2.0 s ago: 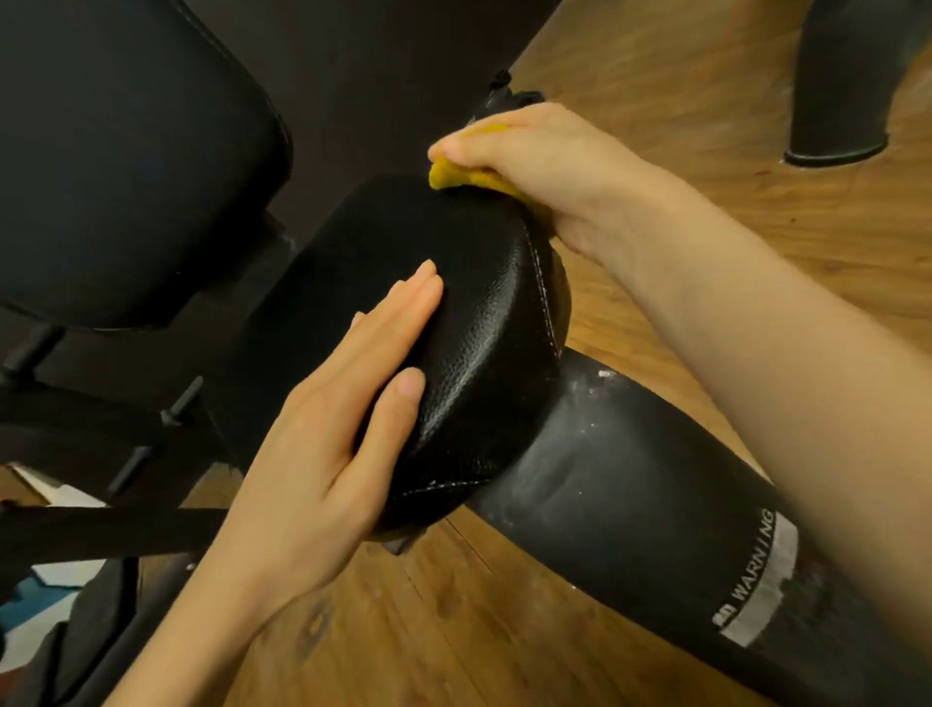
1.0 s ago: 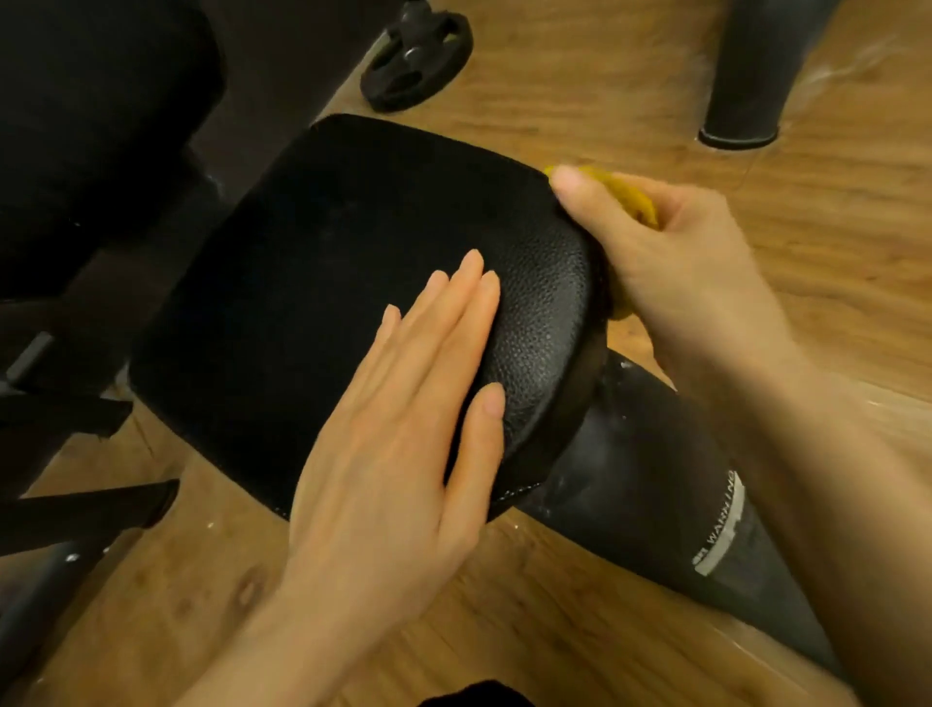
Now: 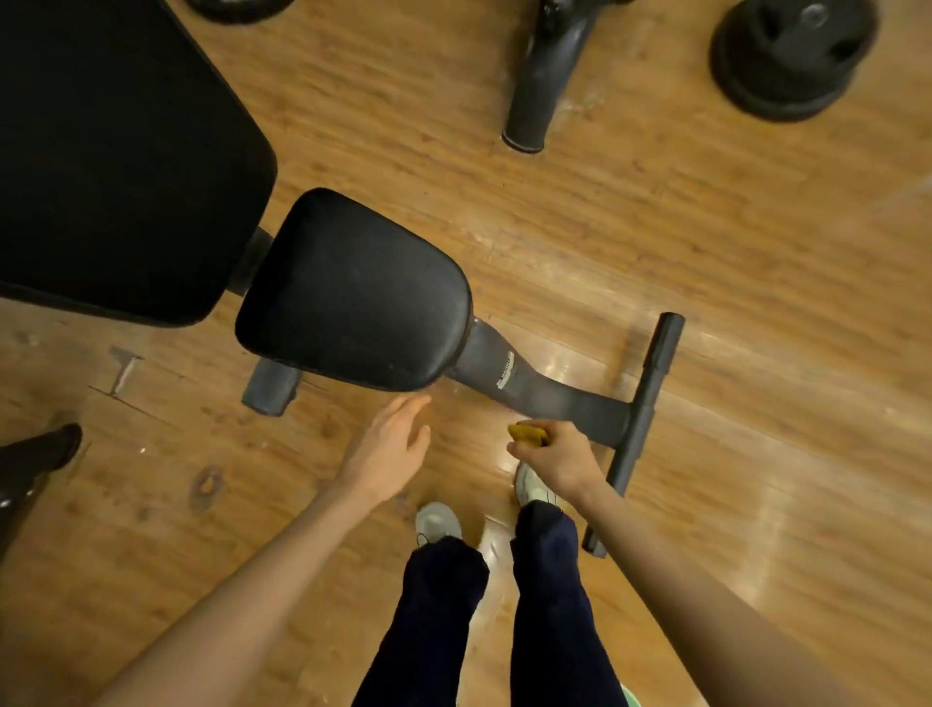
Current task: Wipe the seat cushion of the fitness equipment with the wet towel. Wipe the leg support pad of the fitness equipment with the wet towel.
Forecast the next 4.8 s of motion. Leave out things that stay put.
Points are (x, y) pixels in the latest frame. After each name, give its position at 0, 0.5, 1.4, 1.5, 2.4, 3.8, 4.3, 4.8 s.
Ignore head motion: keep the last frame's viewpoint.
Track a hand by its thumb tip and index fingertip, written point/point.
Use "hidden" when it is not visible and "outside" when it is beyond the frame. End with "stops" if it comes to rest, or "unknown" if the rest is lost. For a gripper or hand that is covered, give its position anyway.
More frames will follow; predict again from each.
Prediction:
yellow towel: (529, 433) (648, 551) (835, 385) (845, 366) (910, 31) outside outside outside
left hand: (427, 422)/(429, 387) (431, 495)/(438, 460) (518, 401)/(505, 386) (534, 376)/(524, 365) outside/(679, 8) outside outside (556, 13)/outside
right hand: (508, 444)/(514, 430) (625, 564)/(630, 549) (830, 398)/(813, 383) (839, 380)/(821, 367) (896, 35)/(884, 45) outside outside (577, 0)/outside

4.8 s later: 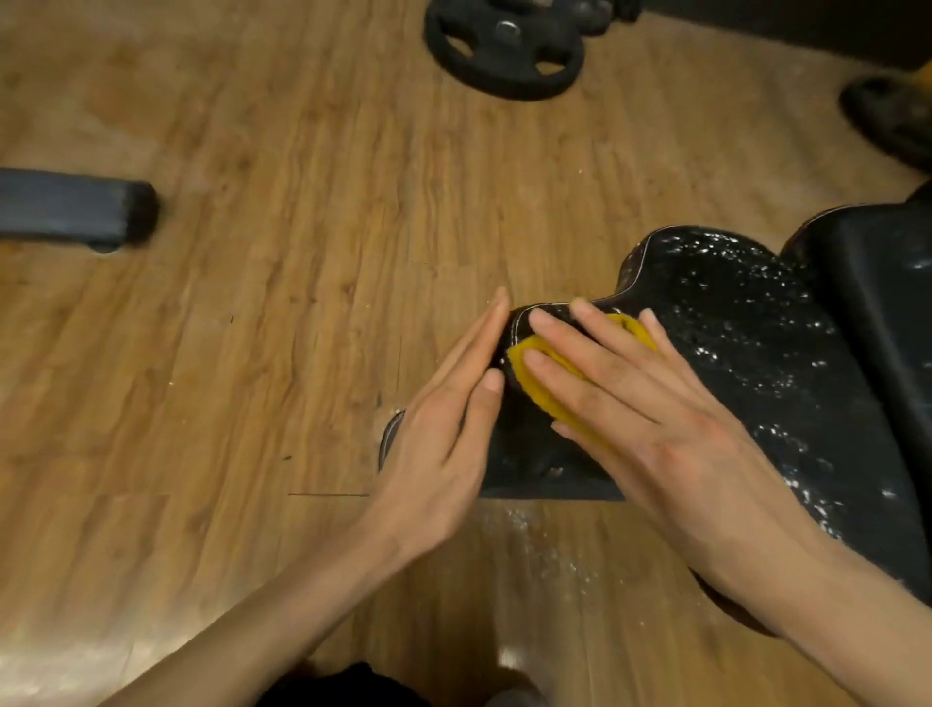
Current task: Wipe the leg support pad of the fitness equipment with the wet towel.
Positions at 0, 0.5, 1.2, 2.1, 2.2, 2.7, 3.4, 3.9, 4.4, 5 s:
yellow towel: (561, 372) (619, 402) (614, 352) (519, 310) (507, 297) (486, 361) (485, 339) (566, 369) (621, 382) (561, 403)
left hand: (496, 371)/(502, 301) (502, 374)/(493, 300) (504, 390)/(481, 311) (506, 391)/(473, 313) (505, 402)/(460, 327) (498, 422)/(466, 352) (489, 435)/(472, 362) (451, 406)/(483, 350) (446, 409)/(482, 349) (488, 385)/(481, 308)
right hand: (561, 419)/(533, 342) (619, 451)/(595, 372) (602, 380)/(583, 311) (491, 313)/(477, 297) (482, 301)/(471, 301) (481, 391)/(467, 365) (462, 335)/(491, 341) (581, 441)/(515, 395) (600, 458)/(544, 414) (551, 446)/(530, 383)

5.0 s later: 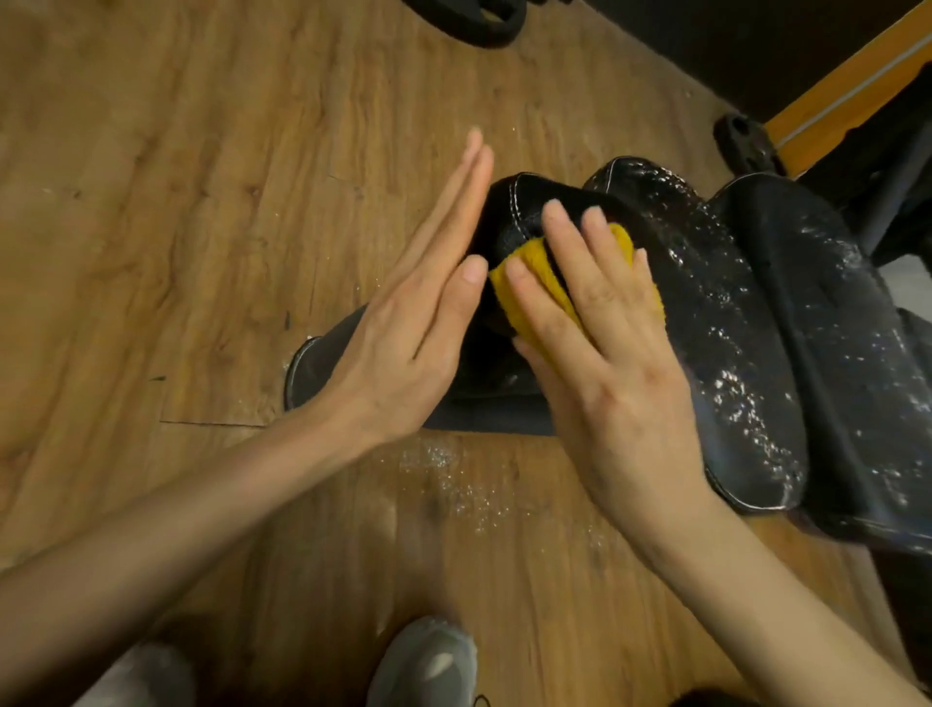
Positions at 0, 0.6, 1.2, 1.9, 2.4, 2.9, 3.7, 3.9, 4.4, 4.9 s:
yellow towel: (553, 277) (670, 386) (662, 365) (685, 299) (699, 241) (621, 201) (620, 191) (595, 177) (592, 159) (598, 171)
left hand: (473, 253)/(470, 166) (495, 257)/(491, 168) (496, 258)/(491, 165) (522, 225)/(522, 130) (529, 199)/(531, 122) (539, 200)/(543, 129) (543, 198)/(529, 119) (541, 197)/(530, 113) (515, 131)/(478, 130) (491, 145)/(474, 155)
right hand: (532, 329)/(524, 251) (640, 436)/(617, 376) (617, 393)/(592, 347) (661, 331)/(671, 267) (684, 243)/(681, 209) (591, 212)/(583, 173) (618, 175)/(593, 165) (593, 171)/(566, 168) (596, 157)/(555, 160) (553, 167)/(538, 195)

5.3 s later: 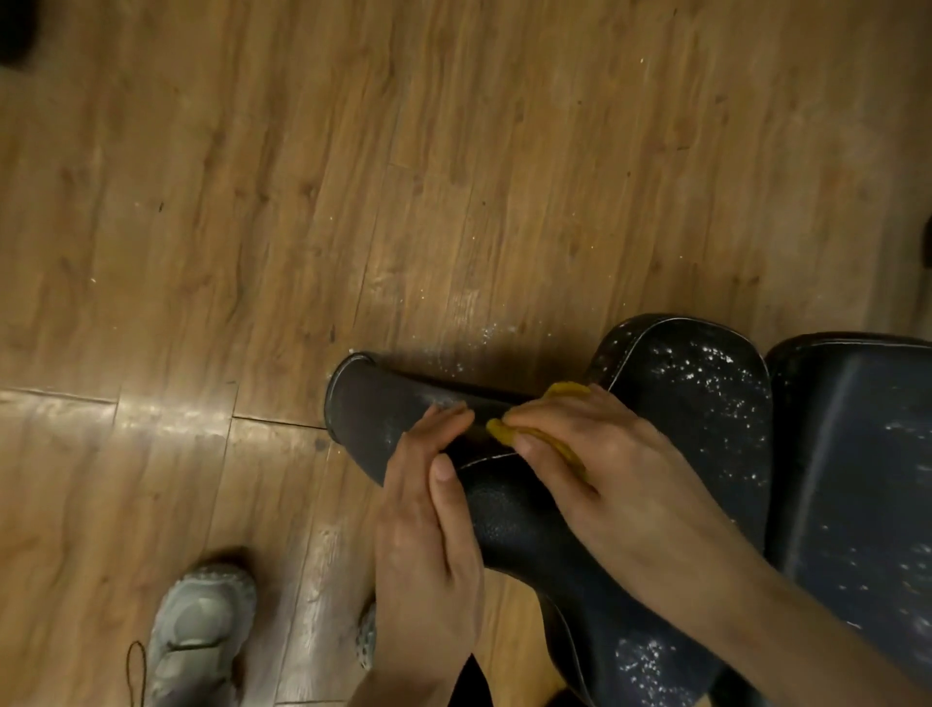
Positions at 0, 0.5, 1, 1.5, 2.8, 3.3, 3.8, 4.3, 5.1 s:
yellow towel: (536, 426) (547, 417) (562, 406) (576, 395) (644, 320) (719, 310) (643, 350) (701, 332) (723, 334)
left hand: (432, 456)/(465, 405) (494, 432)/(514, 408) (492, 435)/(511, 430) (495, 434)/(510, 429) (547, 435)/(548, 425) (548, 438)/(546, 426) (564, 440)/(552, 422) (559, 448)/(557, 430) (562, 450)/(569, 425)
right hand: (513, 426)/(489, 424) (528, 411)/(517, 420) (546, 362)/(553, 367) (572, 413)/(568, 416) (645, 320)/(635, 308) (727, 295)/(702, 315) (623, 387)/(633, 335) (702, 364)/(720, 326) (716, 353)/(739, 317)

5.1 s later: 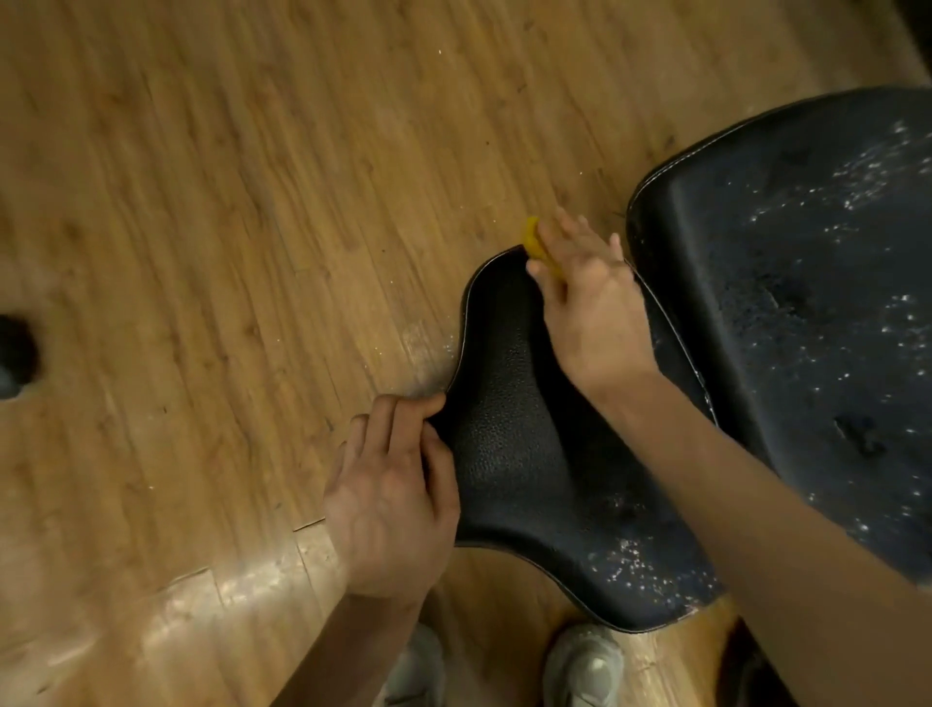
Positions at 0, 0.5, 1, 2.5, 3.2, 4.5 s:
yellow towel: (539, 245) (533, 273) (527, 406) (646, 403) (593, 365) (679, 595)
left hand: (422, 427)/(436, 402) (480, 467)/(488, 425) (487, 466)/(494, 434) (486, 474)/(487, 422) (500, 501)/(498, 448) (495, 501)/(497, 447)
right hand: (540, 265)/(547, 222) (533, 295)/(534, 253) (538, 423)/(523, 359) (646, 424)/(639, 374) (589, 389)/(578, 342) (665, 618)/(643, 579)

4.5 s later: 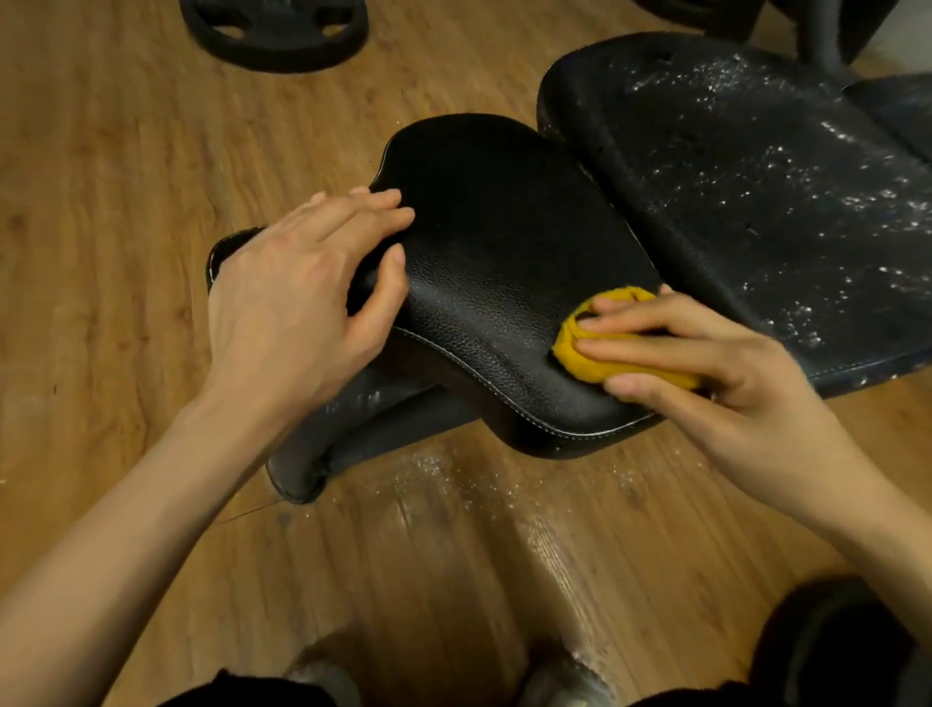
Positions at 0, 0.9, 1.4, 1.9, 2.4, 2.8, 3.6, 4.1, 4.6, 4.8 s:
yellow towel: (612, 338) (518, 327) (526, 328) (572, 401) (611, 392) (653, 351) (621, 229) (509, 111) (538, 144) (610, 260)
left hand: (390, 234)/(397, 197) (390, 236)/(397, 190) (386, 244)/(399, 188) (386, 242)/(398, 188) (387, 244)/(401, 194) (387, 243)/(404, 195) (483, 242)/(486, 197) (485, 241)/(482, 205) stops
right hand: (602, 378)/(570, 337) (488, 348)/(478, 301) (465, 395)/(439, 364) (538, 453)/(507, 418) (589, 420)/(588, 374) (641, 382)/(651, 333) (620, 257)/(612, 224) (515, 136)/(518, 141) (544, 151)/(541, 154) (601, 287)/(593, 240)

